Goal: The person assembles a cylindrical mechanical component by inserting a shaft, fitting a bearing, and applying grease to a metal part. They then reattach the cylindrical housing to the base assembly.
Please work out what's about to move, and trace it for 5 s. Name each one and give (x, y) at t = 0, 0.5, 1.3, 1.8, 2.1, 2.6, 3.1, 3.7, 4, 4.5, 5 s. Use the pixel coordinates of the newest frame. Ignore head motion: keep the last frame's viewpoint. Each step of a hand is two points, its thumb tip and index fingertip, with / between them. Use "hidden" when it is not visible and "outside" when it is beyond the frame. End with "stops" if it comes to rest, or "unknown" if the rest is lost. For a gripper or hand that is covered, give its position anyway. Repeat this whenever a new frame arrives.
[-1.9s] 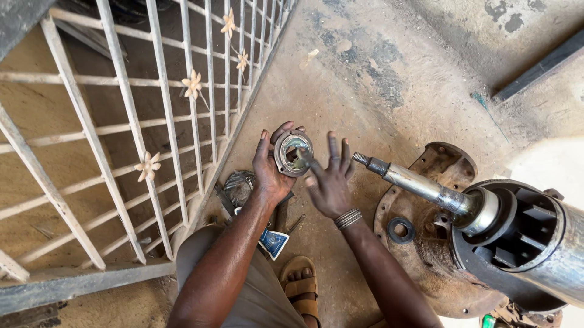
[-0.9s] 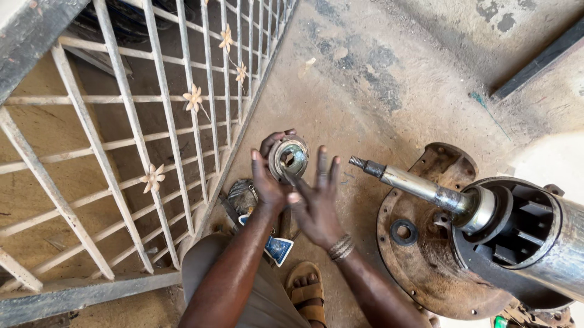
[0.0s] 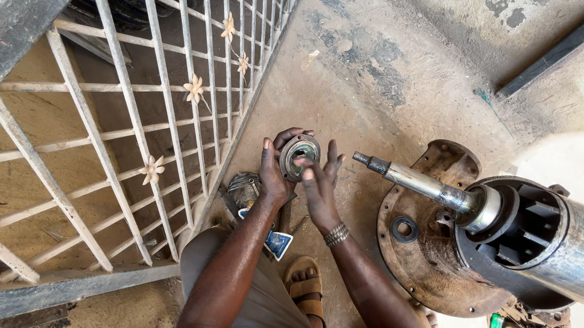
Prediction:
round metal bearing cap: (299, 157) (298, 156) (292, 160) (281, 161) (295, 161) (305, 158) (295, 156) (297, 161) (286, 157) (293, 160) (290, 161)
left hand: (261, 137)/(298, 130) (255, 138)/(296, 132) (263, 126)/(298, 134) (253, 124)/(286, 137) (280, 132)/(295, 139) (282, 131)/(303, 140) (268, 127)/(299, 135) (281, 129)/(297, 145) (267, 123)/(285, 143) (278, 125)/(303, 145) (276, 127)/(299, 142)
right hand: (306, 174)/(301, 160) (286, 189)/(297, 155) (324, 177)/(307, 149) (343, 188)/(313, 162) (313, 202)/(315, 143) (365, 171)/(321, 139) (346, 177)/(325, 153) (323, 172)/(305, 147) (337, 181)/(304, 169) (326, 179)/(309, 165) (314, 195)/(310, 171)

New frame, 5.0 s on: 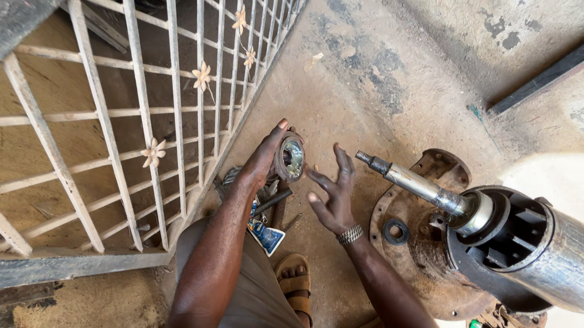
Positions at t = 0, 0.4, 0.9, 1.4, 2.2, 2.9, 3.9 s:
round metal bearing cap: (290, 158) (295, 157) (298, 156) (296, 149) (306, 153) (336, 213) (416, 303)
left hand: (280, 122)/(300, 140) (284, 127)/(305, 134) (283, 130)/(303, 130) (276, 133)/(290, 125) (273, 134)/(294, 131) (332, 183)/(342, 194) (399, 280)/(420, 286)
right hand: (313, 192)/(309, 169) (307, 195)/(305, 161) (320, 185)/(314, 156) (315, 187)/(317, 160) (299, 203)/(311, 168) outside/(572, 327) outside/(437, 280)

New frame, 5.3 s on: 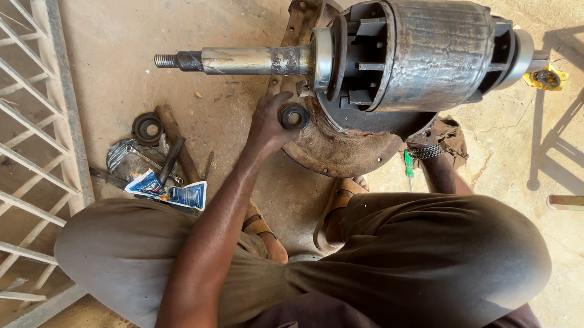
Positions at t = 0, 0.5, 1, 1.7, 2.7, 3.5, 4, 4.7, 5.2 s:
left hand: (301, 131)/(290, 94) (311, 136)/(298, 99) (340, 112)/(330, 92) (336, 98)/(334, 89) (323, 65)/(321, 56) unknown
right hand: (423, 88)/(419, 75) (426, 108)/(424, 91) (424, 122)/(425, 103) (407, 104)/(410, 77) (367, 104)/(416, 48) (366, 117)/(394, 69) (355, 133)/(393, 75) (416, 91)/(413, 62) (414, 84)/(393, 66)

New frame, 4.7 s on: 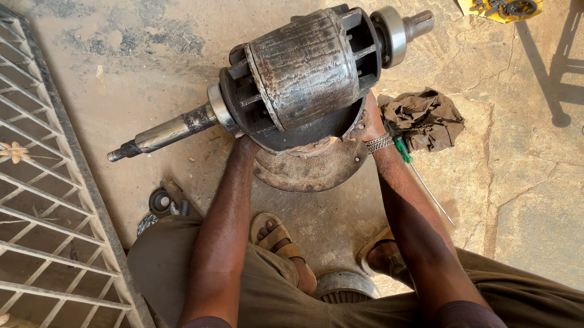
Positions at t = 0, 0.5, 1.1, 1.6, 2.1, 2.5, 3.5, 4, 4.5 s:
motor rotor with steel shaft: (288, 76) (288, 76) (288, 76) (288, 76) (288, 76) (288, 76) (310, 76) (297, 69) (253, 19)
left hand: (261, 85)/(274, 77) (260, 90)/(275, 83) (266, 96)/(276, 92) (279, 114)/(279, 103) (281, 110)/(280, 102) (253, 124)/(234, 103) (111, 172)/(139, 137) (74, 151)/(110, 146) (7, 126)/(61, 109)
right hand: (359, 85)/(350, 60) (360, 78)/(338, 70) (357, 77)/(333, 69) (352, 70)/(333, 59) (360, 71)/(338, 60) (369, 73)/(369, 60) (522, 40)/(483, 29) outside outside

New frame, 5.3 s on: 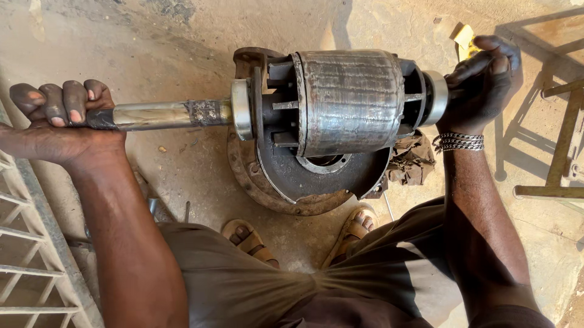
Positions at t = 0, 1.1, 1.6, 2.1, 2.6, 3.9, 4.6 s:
left hand: outside/(45, 114) outside/(45, 103) outside/(39, 91) (212, 138)/(215, 128) (264, 166)/(265, 161) (265, 148)/(273, 154) (279, 146)/(283, 149)
right hand: (504, 60)/(482, 46) (481, 41)/(468, 47) (330, 148)/(351, 54) (303, 133)/(310, 48) (303, 135)/(313, 49) (323, 134)/(330, 66) (327, 132)/(336, 77)

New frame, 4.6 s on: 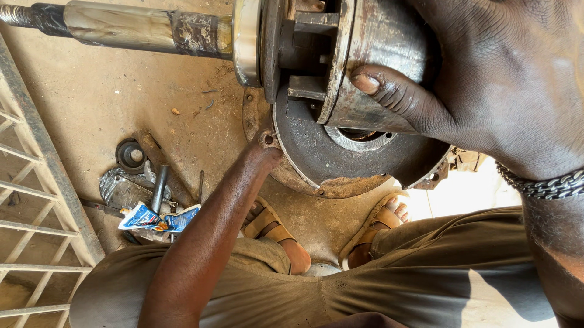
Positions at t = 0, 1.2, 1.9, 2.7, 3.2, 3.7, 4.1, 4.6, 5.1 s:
motor rotor with steel shaft: (383, 50) (383, 53) (381, 53) (396, 31) (388, 50) (365, 35) (363, 31) (362, 41) (340, 61)
left hand: (305, 113)/(309, 118) (302, 125)/(304, 123) (301, 125)/(302, 121) (283, 150)/(282, 142) (163, 102)/(104, 53) (359, 116)/outside (346, 112)/outside (366, 105)/outside (391, 51)/(346, 10)
right hand: (374, 89)/outside (368, 91)/outside (375, 89)/outside (348, 88)/outside (369, 44)/outside (524, 36)/outside (457, 125)/(432, 93) (462, 88)/(386, 49) (464, 102)/(402, 58)

